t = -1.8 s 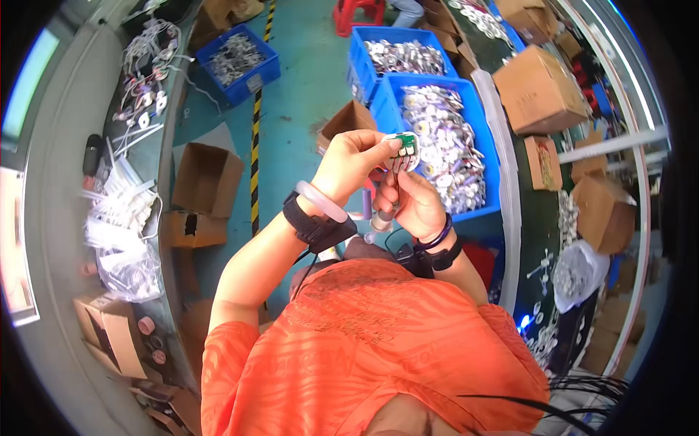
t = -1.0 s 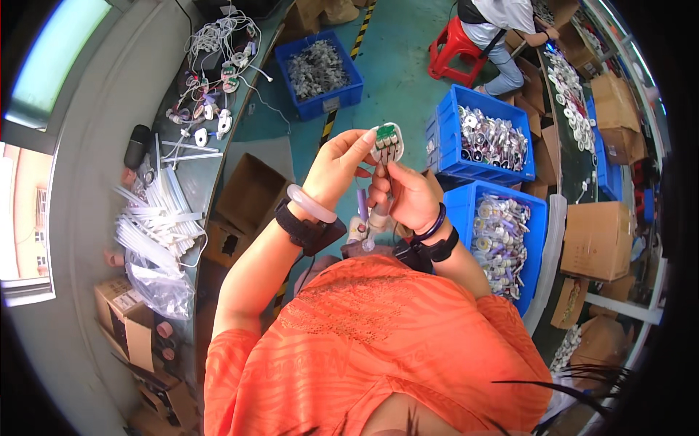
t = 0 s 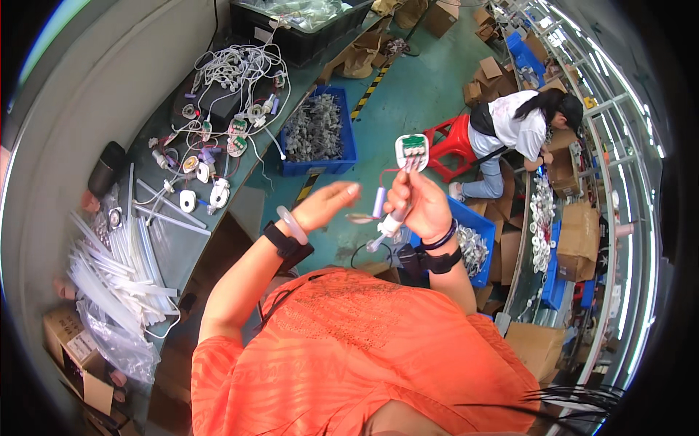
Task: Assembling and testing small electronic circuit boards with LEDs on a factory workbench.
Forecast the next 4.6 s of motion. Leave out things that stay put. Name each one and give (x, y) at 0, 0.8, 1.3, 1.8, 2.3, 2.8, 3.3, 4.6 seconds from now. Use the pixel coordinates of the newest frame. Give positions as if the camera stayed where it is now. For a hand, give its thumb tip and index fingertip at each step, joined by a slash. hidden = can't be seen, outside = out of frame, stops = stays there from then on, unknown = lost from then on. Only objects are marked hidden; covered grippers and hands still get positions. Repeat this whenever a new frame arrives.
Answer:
green circuit board assembly with pump and battery: (412, 153) (371, 73) (364, 63) (350, 69) (301, 117) (238, 159) (191, 187) (157, 211)
left hand: (355, 187)/(362, 188) (371, 68)/(363, 61) (365, 53)/(357, 51) (349, 62)/(340, 59) (297, 112)/(286, 109) (233, 162)/(234, 156) (183, 190)/(182, 182) (144, 219)/(148, 213)
right hand: (418, 170)/(404, 178) (379, 88)/(371, 98) (376, 73)/(368, 81) (362, 80)/(353, 91) (313, 127)/(308, 142) (253, 168)/(248, 182) (211, 191)/(205, 186) (263, 40)/(266, 43)

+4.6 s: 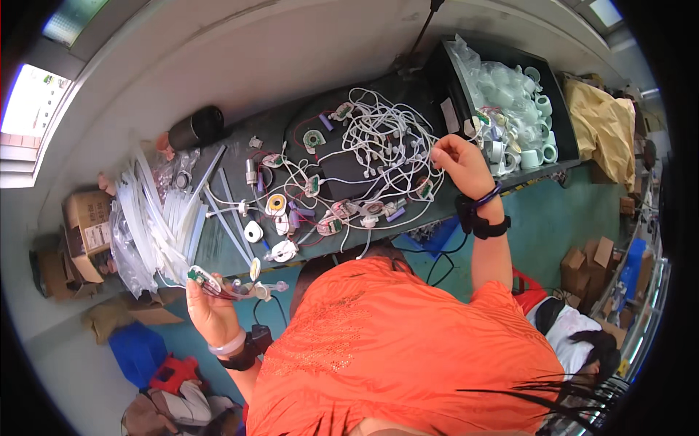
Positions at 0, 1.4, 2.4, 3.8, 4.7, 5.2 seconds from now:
green circuit board assembly with pump and battery: (205, 281) (242, 302) (283, 311) (307, 303) (321, 311) (296, 295)
white USB charging cable: hidden (293, 157) (295, 284) (325, 278) (330, 295) (300, 278)
left hand: (190, 285)/(197, 275) (236, 302)/(237, 288) (281, 313)/(277, 296) (311, 306)/(306, 289) (323, 317)/(320, 286) (294, 291)/(297, 277)
right hand: (434, 153)/(435, 154) (282, 141)/(287, 137) (296, 294)/(293, 288) (320, 289)/(326, 285) (325, 307)/(332, 300) (302, 273)/(304, 267)

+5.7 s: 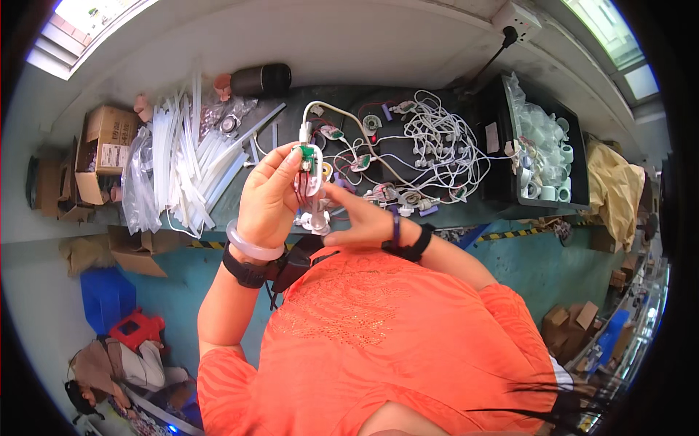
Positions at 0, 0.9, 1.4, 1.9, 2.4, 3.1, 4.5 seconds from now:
green circuit board assembly with pump and battery: (309, 167) (321, 131) (325, 136) (323, 138) (322, 138) (321, 142) (327, 146)
white USB charging cable: (331, 107) (339, 85) (344, 90) (341, 95) (340, 96) (338, 99) (345, 103)
left hand: (291, 155)/(304, 146) (313, 122)/(319, 118) (316, 127)/(322, 123) (315, 130)/(320, 125) (314, 130)/(318, 127) (312, 133)/(318, 132) (319, 138)/(324, 135)
right hand: (325, 238)/(313, 187) (344, 190)/(319, 200) (351, 189)/(324, 203) (349, 192)/(324, 206) (348, 193)/(324, 205) (345, 194)/(322, 207) (346, 200)/(329, 213)

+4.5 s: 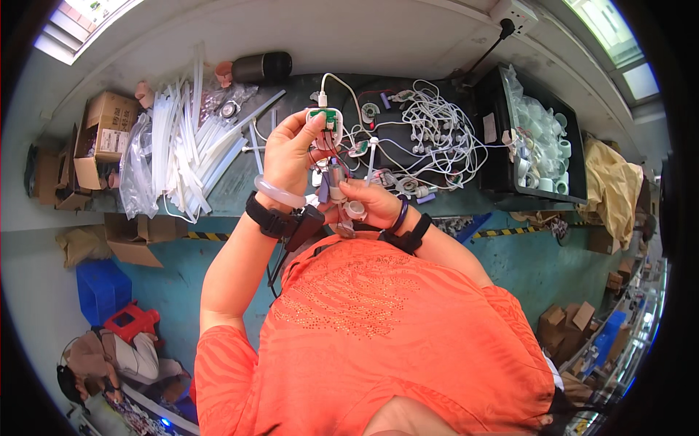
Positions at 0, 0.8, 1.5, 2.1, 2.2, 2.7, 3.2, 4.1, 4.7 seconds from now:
green circuit board assembly with pump and battery: (325, 126) (321, 123) (318, 120) (322, 121) (319, 122) (297, 144) (263, 75) (302, 95) hidden
white USB charging cable: (344, 84) (339, 82) (336, 81) (343, 78) (343, 80) (341, 96) (334, 70) (344, 81) hidden
left hand: (318, 116)/(323, 114) (315, 113)/(318, 111) (311, 111)/(314, 108) (311, 107)/(320, 106) (309, 109)/(318, 108) (288, 121)/(300, 131) (268, 50)/(271, 64) (306, 131)/(309, 127) (293, 298)/(295, 289)
right hand: (343, 181)/(326, 194) (342, 179)/(324, 191) (339, 175)/(319, 188) (318, 192)/(322, 175) (317, 191)/(322, 175) (304, 207)/(313, 188) (371, 207)/(375, 192) (397, 222)/(395, 218) (361, 276)/(358, 268)

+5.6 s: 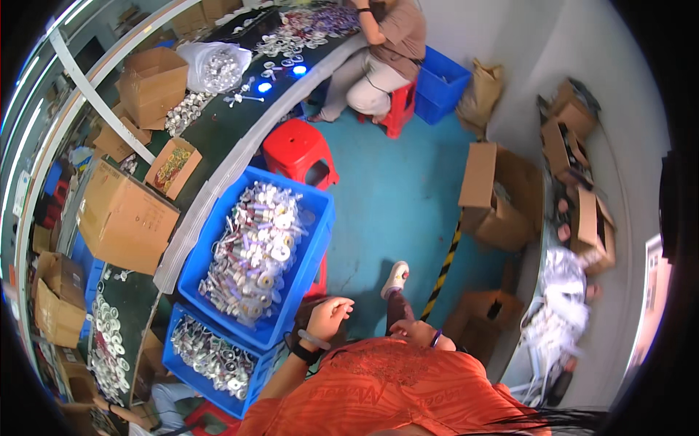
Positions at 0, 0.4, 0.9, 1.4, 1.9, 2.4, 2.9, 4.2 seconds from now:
white plastic tubing with connectors: (240, 98) (240, 98) (240, 98) (240, 98) (240, 98) (239, 99) (236, 79) (241, 89)
left hand: (346, 306)/(350, 303) (383, 200)/(388, 199) (333, 129)/(337, 129) (286, 98)/(288, 98) (250, 109)/(246, 107) (249, 108)/(247, 107) (237, 81)/(238, 86) (155, 99)/(160, 103)
right hand: (392, 338)/(393, 329) (432, 216)/(430, 215) (380, 149)/(379, 151) (331, 102)/(329, 106) (301, 84)/(300, 87) (275, 88)/(272, 90) (254, 84)/(254, 87) (265, 90)/(268, 95)

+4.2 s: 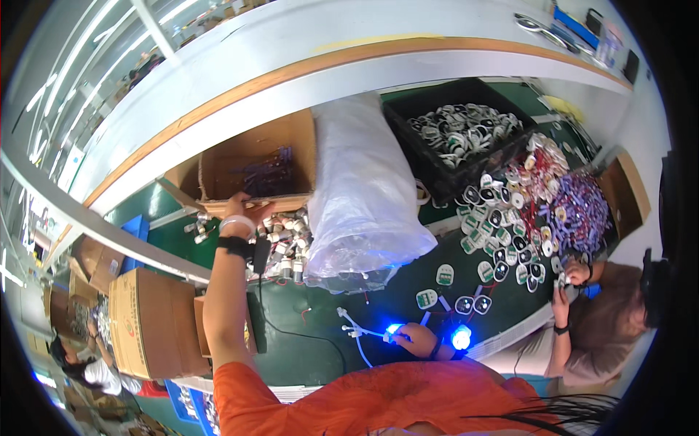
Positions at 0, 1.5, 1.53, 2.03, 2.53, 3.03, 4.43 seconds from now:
white plastic tubing with connectors: (357, 331) hidden hidden (419, 353) (425, 347) (431, 340) (427, 332)
cardboard box of purple batteries: (258, 166) (482, 303) (496, 293) (569, 173) (577, 137) (568, 121) (568, 121)
pile of small white pump motors: (284, 245) hidden hidden hidden hidden hidden (303, 240)
left hand: (247, 194)/(254, 200) outside outside/(358, 433) (580, 209)/(570, 218) (583, 144)/(572, 140) (556, 239)/(551, 239) (318, 186)/(315, 177)
right hand: (394, 339)/(394, 339) (393, 362)/(394, 360) (395, 361)/(396, 359) (414, 360)/(411, 359) (434, 347)/(430, 347) (446, 348)/(442, 347) (433, 340)/(435, 336)

